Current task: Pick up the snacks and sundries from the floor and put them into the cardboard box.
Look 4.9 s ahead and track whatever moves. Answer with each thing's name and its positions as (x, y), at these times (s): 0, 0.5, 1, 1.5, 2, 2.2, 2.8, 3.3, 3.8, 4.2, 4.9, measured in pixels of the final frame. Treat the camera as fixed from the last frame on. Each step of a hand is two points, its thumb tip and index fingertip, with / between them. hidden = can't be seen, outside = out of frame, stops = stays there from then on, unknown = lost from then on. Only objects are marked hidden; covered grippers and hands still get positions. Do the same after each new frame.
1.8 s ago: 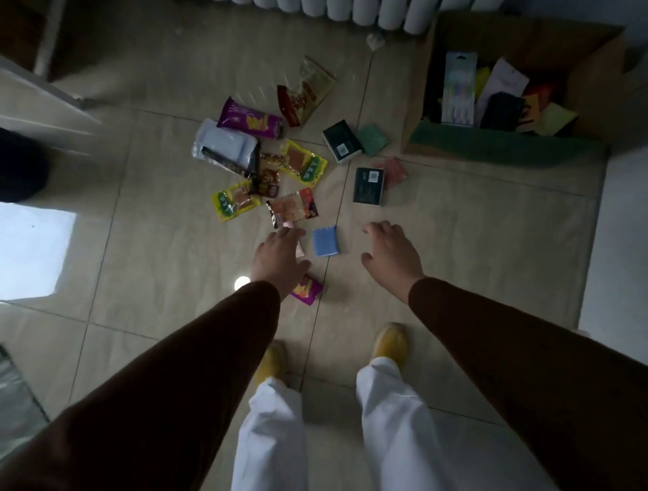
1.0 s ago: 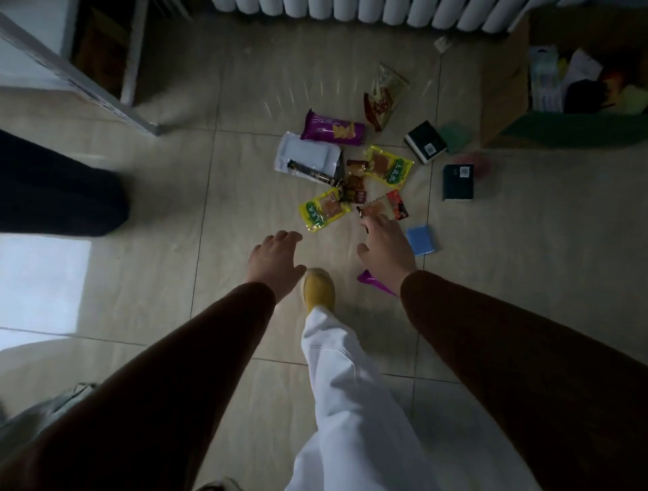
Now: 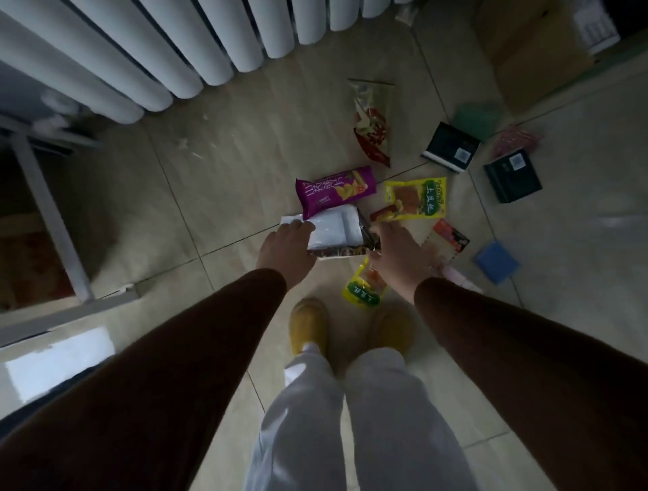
purple snack bag: (335, 189) (343, 187) (319, 217) (330, 240) (339, 237) (337, 236) (396, 264) (514, 333) outside outside outside
white flat packet: (329, 229) (329, 229) (329, 229) (340, 245) (346, 243) (345, 244) (414, 268) (539, 338) outside outside outside
dark stick sachet: (336, 251) (332, 252) (373, 227) (378, 216) (391, 214) (396, 213) (522, 284) outside outside outside outside
dark stick sachet: (369, 237) (369, 237) (365, 228) (371, 222) (377, 222) (384, 218) (506, 285) outside outside outside outside
small brown snack packet: (383, 217) (383, 217) (383, 217) (383, 217) (383, 236) (383, 241) (492, 315) (627, 424) outside outside outside
left hand: (311, 254)/(310, 226) (336, 204)/(330, 168) (319, 234)/(307, 215) (331, 254)/(325, 214) (342, 251)/(329, 223) (342, 249)/(330, 223) (416, 298)/(398, 256) (580, 410)/(561, 348) outside outside outside
right hand: (373, 249)/(373, 228) (348, 251)/(341, 243) (376, 249)/(382, 240) (376, 241)/(385, 229) (379, 235)/(408, 221) (387, 233)/(398, 231) (503, 308)/(531, 309) outside outside outside outside

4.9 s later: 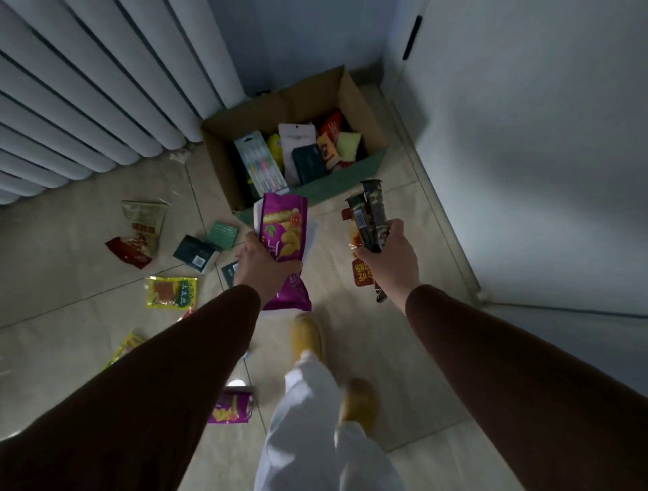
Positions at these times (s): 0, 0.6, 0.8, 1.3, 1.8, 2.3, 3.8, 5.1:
purple snack bag: (283, 249) (278, 144) (304, 137) stops
white flat packet: (307, 236) (283, 206) (279, 161) stops
dark stick sachet: (377, 219) (344, 107) (333, 122) stops
dark stick sachet: (363, 223) (331, 110) (329, 129) stops
small brown snack packet: (359, 251) (327, 141) (329, 143) (334, 147) (334, 147) hidden hidden hidden
yellow snack packet: (127, 348) (127, 348) (127, 348) (127, 348) (127, 348) (127, 348) (127, 348) (172, 348)
red and clear snack packet: (184, 337) (184, 337) (184, 337) (184, 337) (184, 337) (184, 337) (184, 337) (196, 330)
purple snack bag: (229, 407) (229, 407) (229, 407) (229, 407) (229, 407) (229, 407) (229, 407) (186, 367)
left hand: (300, 263)/(266, 238) (282, 116)/(237, 114) (282, 136)/(259, 132) (253, 219)/(245, 201) (191, 394)/(187, 363) outside/(119, 485) (62, 411)/(68, 377) (177, 343)/(181, 330)
right hand: (358, 248)/(379, 232) (318, 110)/(334, 97) (330, 124)/(340, 110) (307, 198)/(306, 181) (258, 364)/(253, 337) (184, 469)/(182, 442) (139, 420)/(156, 422) (173, 373)/(204, 363)

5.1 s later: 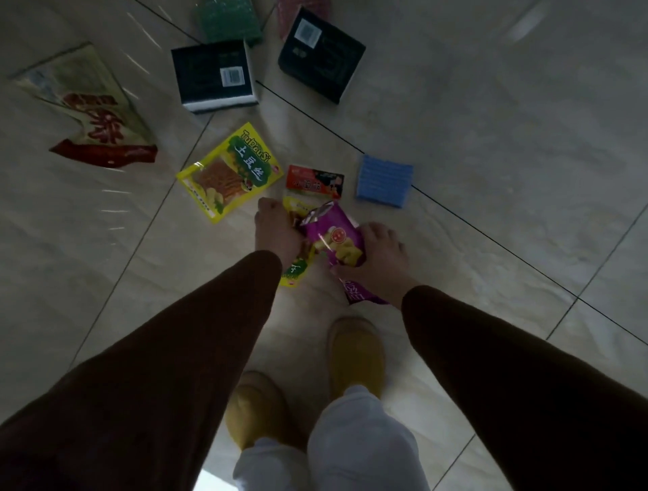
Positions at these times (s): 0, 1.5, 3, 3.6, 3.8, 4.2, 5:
yellow snack packet: (298, 246) (251, 236) outside outside outside outside outside
yellow snack packet: (230, 172) (267, 197) outside outside outside outside outside
red and clear snack packet: (312, 192) (283, 190) hidden hidden hidden hidden hidden
blue sponge: (384, 181) (381, 186) outside outside outside outside outside
purple snack bag: (342, 249) (360, 219) outside outside outside outside outside
left hand: (302, 230)/(289, 213) (275, 202)/(254, 217) unknown
right hand: (332, 267)/(357, 232) (338, 229)/(372, 193) unknown

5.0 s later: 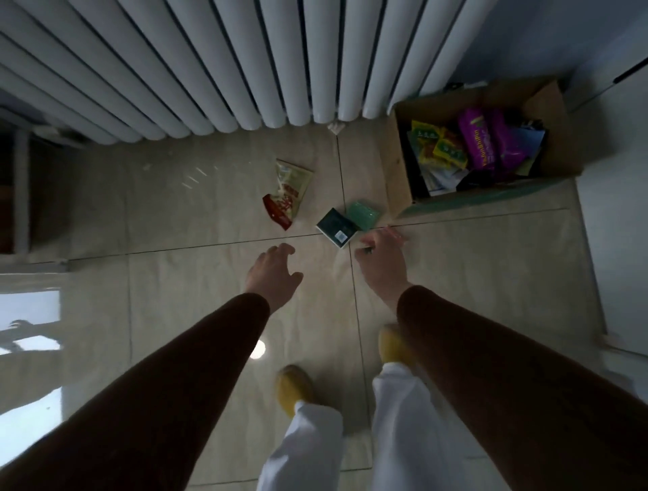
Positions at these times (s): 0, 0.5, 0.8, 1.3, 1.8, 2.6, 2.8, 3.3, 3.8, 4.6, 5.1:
beige and red snack bag: (288, 193) (288, 193) (288, 193) (288, 193) (297, 204) (358, 224) (351, 213) (345, 210) (344, 227) (441, 266) (456, 199)
dark green tissue pack: (337, 227) (337, 227) (337, 227) (337, 227) (328, 236) (363, 259) (366, 249) (372, 241) (390, 272) (531, 283) (555, 178)
dark green tissue pack: (379, 262) (379, 262) (379, 262) (379, 262) (379, 262) (356, 275) (360, 268) (366, 259) (372, 288) (509, 305) (541, 211)
green sponge: (362, 215) (362, 215) (362, 215) (362, 215) (362, 215) (367, 214) (360, 201) (354, 196) (354, 205) (436, 229) (436, 169)
left hand: (300, 272)/(291, 248) (280, 217)/(277, 200) (276, 198)/(276, 183) (288, 188)/(271, 177) (296, 209)/(300, 188) (359, 226)/(357, 218) (357, 215)/(351, 209) (352, 212)/(347, 206) (354, 224)/(345, 218) (452, 253)/(438, 253) (466, 181)/(449, 185)
right hand: (357, 249)/(362, 238) (334, 214)/(336, 207) (327, 202)/(338, 195) (329, 220)/(348, 209) (319, 236)/(340, 235) (354, 262)/(389, 255) (357, 252)/(382, 248) (364, 243)/(386, 241) (377, 270)/(394, 282) (520, 282)/(534, 290) (543, 185)/(558, 187)

